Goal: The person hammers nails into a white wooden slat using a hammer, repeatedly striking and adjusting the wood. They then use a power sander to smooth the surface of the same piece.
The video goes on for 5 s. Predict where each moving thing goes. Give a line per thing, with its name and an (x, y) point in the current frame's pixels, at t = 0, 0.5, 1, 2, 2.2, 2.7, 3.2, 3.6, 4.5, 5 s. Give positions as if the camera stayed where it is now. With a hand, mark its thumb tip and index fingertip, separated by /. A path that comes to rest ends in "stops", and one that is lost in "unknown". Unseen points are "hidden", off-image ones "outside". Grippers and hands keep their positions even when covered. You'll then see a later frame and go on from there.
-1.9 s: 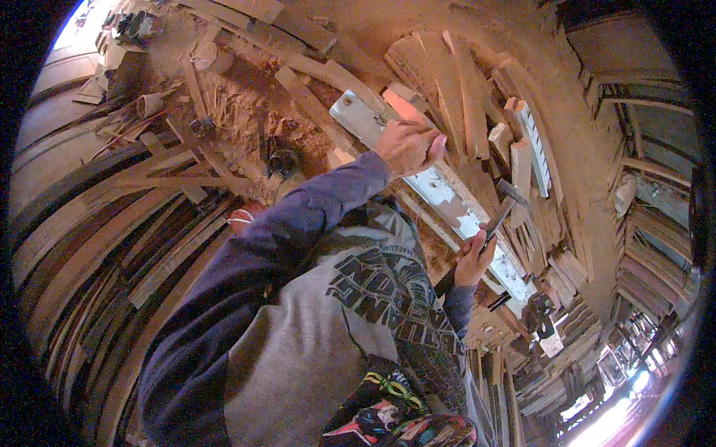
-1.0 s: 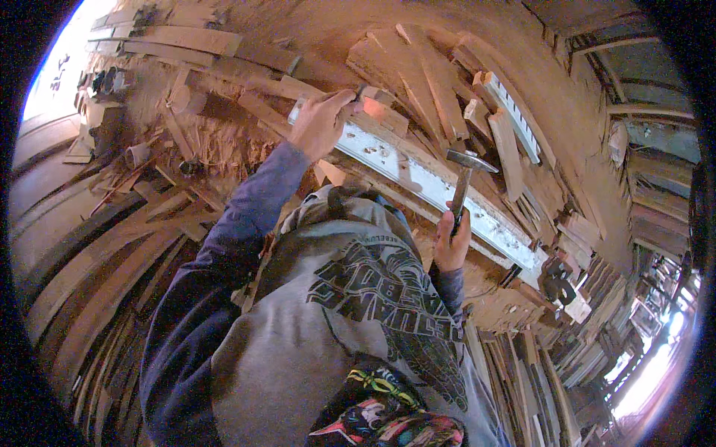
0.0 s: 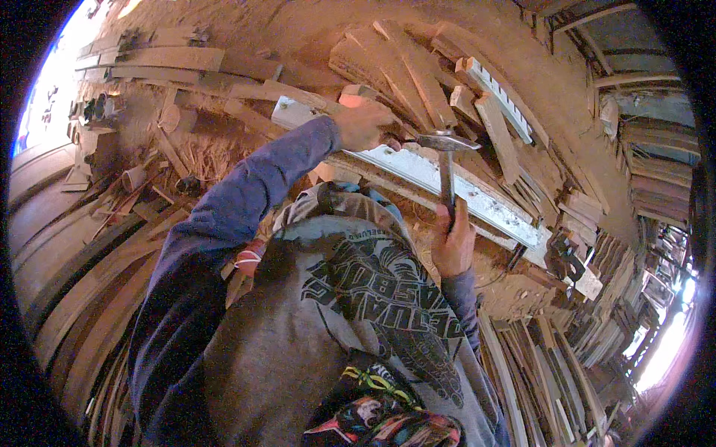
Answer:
hammer: (446, 171) (535, 245) (469, 201) (473, 205) (495, 234) (524, 266) (533, 242) (535, 240) hidden hidden
black and orange pincers: (519, 253) (519, 253) (519, 253) (519, 253) (519, 253) (519, 253) (519, 253) (519, 253) (427, 177) (416, 159)
small metal nail punch: (394, 139) (403, 142) (422, 155) hidden hidden (352, 144) (343, 139) hidden hidden hidden
left hand: (396, 147)/(399, 135) (392, 148)/(405, 138) (410, 162)/(411, 155) (412, 174)/(420, 164) (391, 168)/(410, 158) (362, 145)/(355, 138) (354, 140)/(345, 133) (346, 134)/(336, 126) (315, 147)/(318, 127) (320, 160)/(324, 131)
right hand: (441, 213)/(457, 199) (464, 222)/(463, 210) (458, 229)/(448, 230) (456, 225)/(450, 230) (472, 243)/(468, 247) (510, 267)/(512, 272) (524, 247)/(531, 250) (505, 243)/(521, 240) (451, 210)/(449, 202) (427, 169)/(433, 164)

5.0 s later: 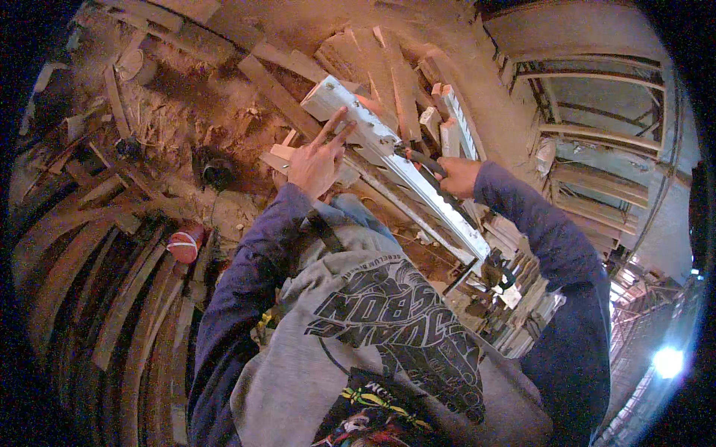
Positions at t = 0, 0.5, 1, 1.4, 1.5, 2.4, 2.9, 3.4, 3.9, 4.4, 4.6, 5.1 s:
black and orange pincers: (427, 172) (430, 160) (437, 173) (404, 208) (395, 210) (371, 174) (360, 160) (367, 161) (383, 151) (395, 157) (388, 158) (380, 163)
white painted wooden beam: (412, 177) (412, 177) (412, 177) (412, 177) (412, 177) (412, 177) (412, 177) (412, 177) (412, 177) (412, 177) (397, 168) (393, 191)
small metal nail punch: hidden hidden hidden (347, 171) (344, 180) hidden hidden hidden hidden (302, 83) (310, 87) (331, 99)
left hand: (337, 151)/(356, 125) (342, 153)/(356, 125) (341, 156)/(357, 131) (362, 175)/(362, 160) (361, 189)/(358, 182) (261, 216)/(260, 218) (242, 300)/(246, 302) (266, 225)/(267, 227) (246, 175)/(236, 172) (322, 83)/(306, 76) (340, 72)/(321, 69) (335, 114)/(347, 104)
right hand: (438, 183)/(440, 180) (433, 159)/(426, 170) (435, 168)/(427, 169) (404, 233)/(406, 214) (395, 243)/(401, 226) (388, 205)/(377, 189) (379, 190)/(367, 176) (383, 195)/(373, 182) (396, 180)/(390, 170) (409, 167)/(396, 160) (409, 168)/(384, 155) (413, 182)/(381, 160)

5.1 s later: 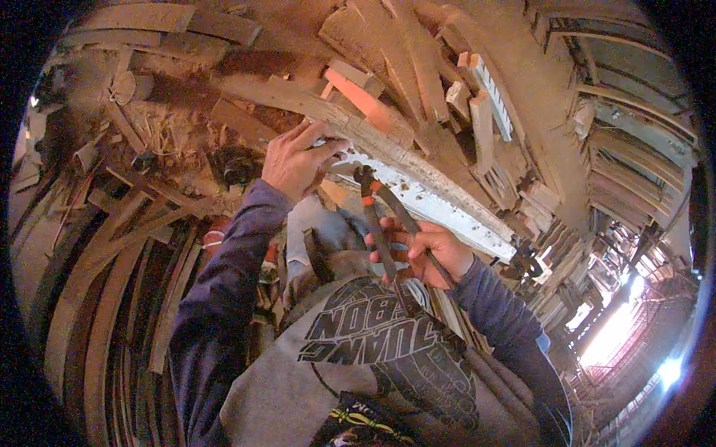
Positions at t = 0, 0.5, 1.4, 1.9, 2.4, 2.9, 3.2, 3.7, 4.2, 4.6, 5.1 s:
black and orange pincers: (385, 215) (388, 213) (382, 210) (382, 194) (377, 191) (386, 184) (396, 182) (397, 193) (379, 210) (446, 190) (453, 175)
white painted wooden beam: (414, 196) (417, 198) (411, 192) (405, 186) (409, 185) (410, 183) (408, 184) (407, 178) (415, 190) stops
small metal nail punch: (322, 142) (315, 134) (302, 122) (305, 121) (308, 122) hidden hidden hidden hidden (338, 137) (331, 127)
left hand: (330, 159)/(342, 146) (333, 169)/(347, 155) (317, 115)/(307, 110) (317, 115)/(309, 114) (319, 121)/(311, 113) (315, 121)/(311, 114) (316, 122)/(310, 114) (314, 117)/(308, 108) (321, 132)/(311, 119) (340, 155)/(342, 141) (342, 140)/(334, 124)
right hand: (414, 253)/(382, 222) (427, 246)/(389, 220) (417, 244)/(373, 205) (420, 201)/(364, 179) (421, 207)/(360, 178) (426, 189)/(365, 168) (411, 166)/(364, 158) (393, 171)/(366, 176) (385, 237)/(385, 222) (443, 224)/(445, 204) (448, 216)/(449, 194)

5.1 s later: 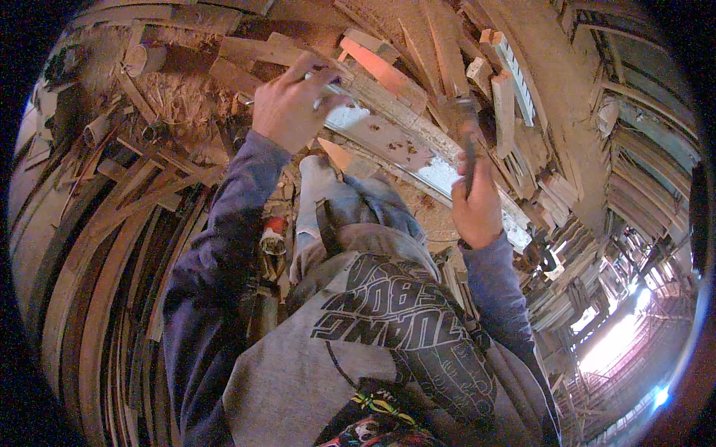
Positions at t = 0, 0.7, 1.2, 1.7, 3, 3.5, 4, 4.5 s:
black and orange pincers: (468, 145) (455, 201) (477, 266) (511, 229) (521, 246) stops
small metal nail punch: (330, 82) hidden hidden hidden hidden (353, 138) (346, 134) (346, 132)
left hand: (341, 95)/(334, 79) (325, 114)/(338, 95) (316, 81)/(317, 61) (284, 76)/(280, 59) (376, 135)/(364, 101) (370, 134)/(360, 101) (362, 132)/(353, 100) (361, 132)/(354, 99)
right hand: (459, 189)/(461, 165) (445, 228)/(450, 218) (484, 258)/(490, 260) (498, 232)/(506, 230) (520, 245)/(517, 233) (522, 242)/(521, 230) (525, 246)/(524, 234) (530, 255)/(529, 244)

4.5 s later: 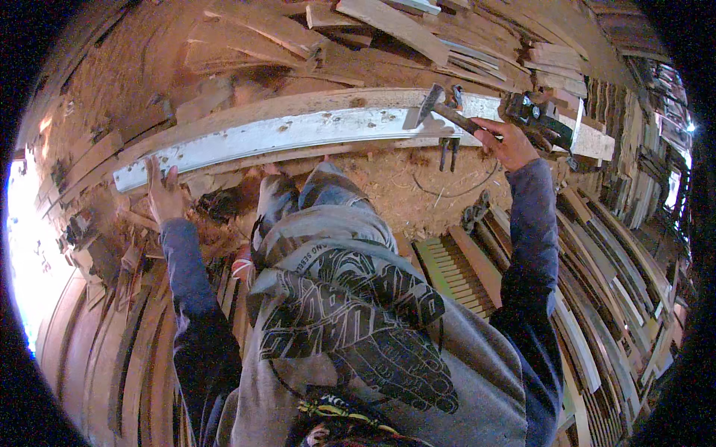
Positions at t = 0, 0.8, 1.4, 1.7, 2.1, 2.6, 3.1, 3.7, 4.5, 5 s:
hammer: (452, 116) (425, 110) (315, 116) (391, 108) (384, 111) (380, 115) (371, 121) (364, 142) (365, 138) (385, 133)
small metal nail punch: (163, 177) hidden hidden hidden hidden hidden (180, 131) (203, 101) stops
left hand: (172, 168)/(154, 156) (229, 235)/(228, 230) (249, 234)/(247, 235) (254, 243)/(253, 241) (246, 240)/(243, 235) (206, 194)/(202, 188) (192, 136)/(185, 128) (208, 111)/(200, 104) stops
right hand: (476, 134)/(472, 122) (454, 122)/(454, 106) (348, 125)/(351, 110) (416, 119)/(414, 105) (407, 125)/(411, 112) (400, 127)/(406, 115) (377, 155)/(389, 139) (369, 176)/(377, 165) (375, 166)/(380, 160) (374, 163)/(379, 161)

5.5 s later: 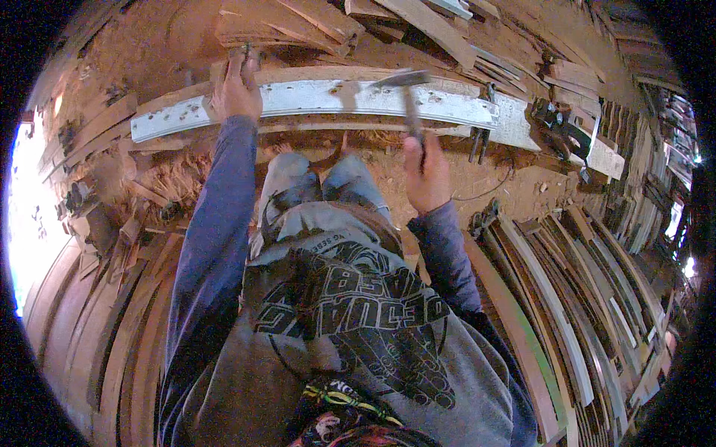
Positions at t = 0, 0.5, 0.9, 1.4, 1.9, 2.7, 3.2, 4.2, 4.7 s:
hammer: (411, 108) (409, 117) (422, 109) (447, 113) (347, 83) (260, 91) (211, 101) (218, 101) (184, 103)
small metal nail punch: (245, 53) (246, 53) (247, 54) (247, 56) (183, 104) (144, 131) (147, 133) (151, 136) (157, 131)
left hand: (250, 62)/(241, 53) (248, 65)/(240, 52) (252, 62)/(241, 56) (249, 66)/(242, 55) (190, 96)/(188, 92) (153, 128)/(152, 124) (155, 131)/(158, 127) (150, 132)/(159, 126) (148, 136)/(162, 136)
right hand: (408, 141)/(414, 138) (413, 142)/(421, 144) (419, 141)/(425, 142) (449, 138)/(448, 139) (372, 102)/(383, 93) (272, 102)/(297, 88) (224, 112)/(245, 94) (213, 114)/(240, 95) (183, 113)/(204, 93)

